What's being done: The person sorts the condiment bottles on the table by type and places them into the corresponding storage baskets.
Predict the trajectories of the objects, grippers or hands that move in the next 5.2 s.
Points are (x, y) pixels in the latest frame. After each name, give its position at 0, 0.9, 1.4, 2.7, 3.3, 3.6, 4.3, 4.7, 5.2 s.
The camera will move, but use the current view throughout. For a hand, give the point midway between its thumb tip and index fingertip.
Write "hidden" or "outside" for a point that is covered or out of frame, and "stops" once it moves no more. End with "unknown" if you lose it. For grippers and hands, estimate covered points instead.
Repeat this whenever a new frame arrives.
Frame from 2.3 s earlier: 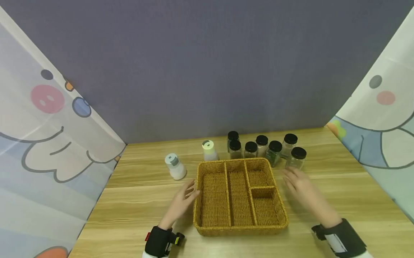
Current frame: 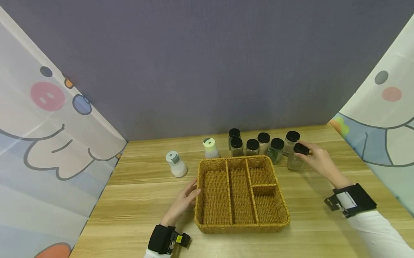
black-lidded jar of brown spice: (298, 157) (290, 153) (278, 149) (243, 153) (239, 157) (238, 159) (237, 163) (237, 165) (238, 167)
right hand: (302, 149) (292, 142) (277, 140) (238, 147) (234, 151) (233, 153) (233, 159) (233, 162) (234, 164)

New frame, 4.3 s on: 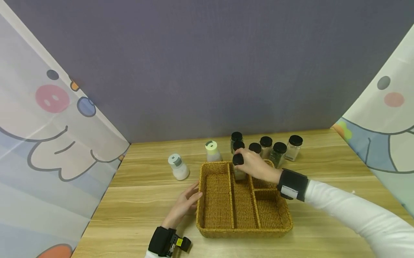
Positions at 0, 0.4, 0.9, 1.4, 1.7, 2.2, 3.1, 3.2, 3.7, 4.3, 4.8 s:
right hand: (235, 162) (235, 165) (236, 167) (235, 167) (235, 167) (239, 158) (267, 139) (270, 138) (283, 134) (292, 135) (294, 138)

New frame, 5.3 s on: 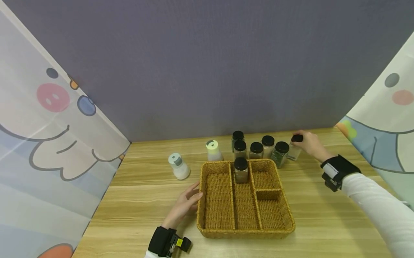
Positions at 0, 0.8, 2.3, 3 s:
black-lidded jar of white seasoning: (296, 147) (295, 147) (302, 139) (299, 136)
right hand: (296, 139) (296, 140) (304, 130) (301, 126)

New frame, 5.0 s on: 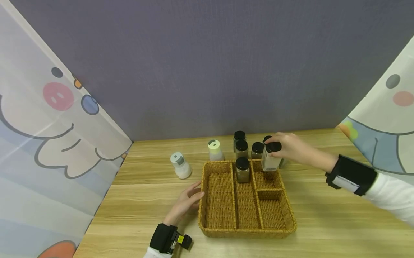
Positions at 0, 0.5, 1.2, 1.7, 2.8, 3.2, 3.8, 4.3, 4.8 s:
black-lidded jar of white seasoning: (272, 156) (269, 160) (267, 164) (266, 167) stops
right hand: (270, 151) (268, 154) (265, 160) (264, 163) (262, 167) (261, 167) (260, 166) (264, 155) (275, 143)

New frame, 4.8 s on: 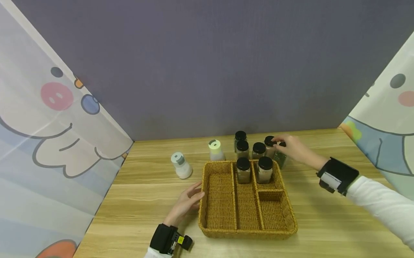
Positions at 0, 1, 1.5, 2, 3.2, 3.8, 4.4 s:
right hand: (277, 143) (284, 145) (282, 148) (282, 149) (287, 142) stops

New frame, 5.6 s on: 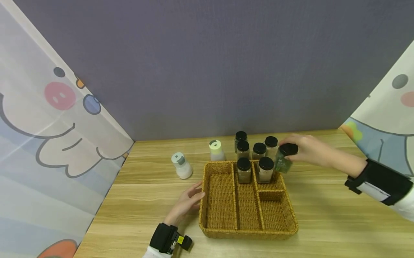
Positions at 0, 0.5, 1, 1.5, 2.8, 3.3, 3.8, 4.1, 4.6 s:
black-lidded jar of green herbs: (285, 158) (284, 164) (285, 171) (284, 176) (281, 194) (280, 196) (279, 198) stops
right hand: (286, 152) (284, 159) (285, 168) (285, 175) (281, 194) (280, 196) (279, 198) stops

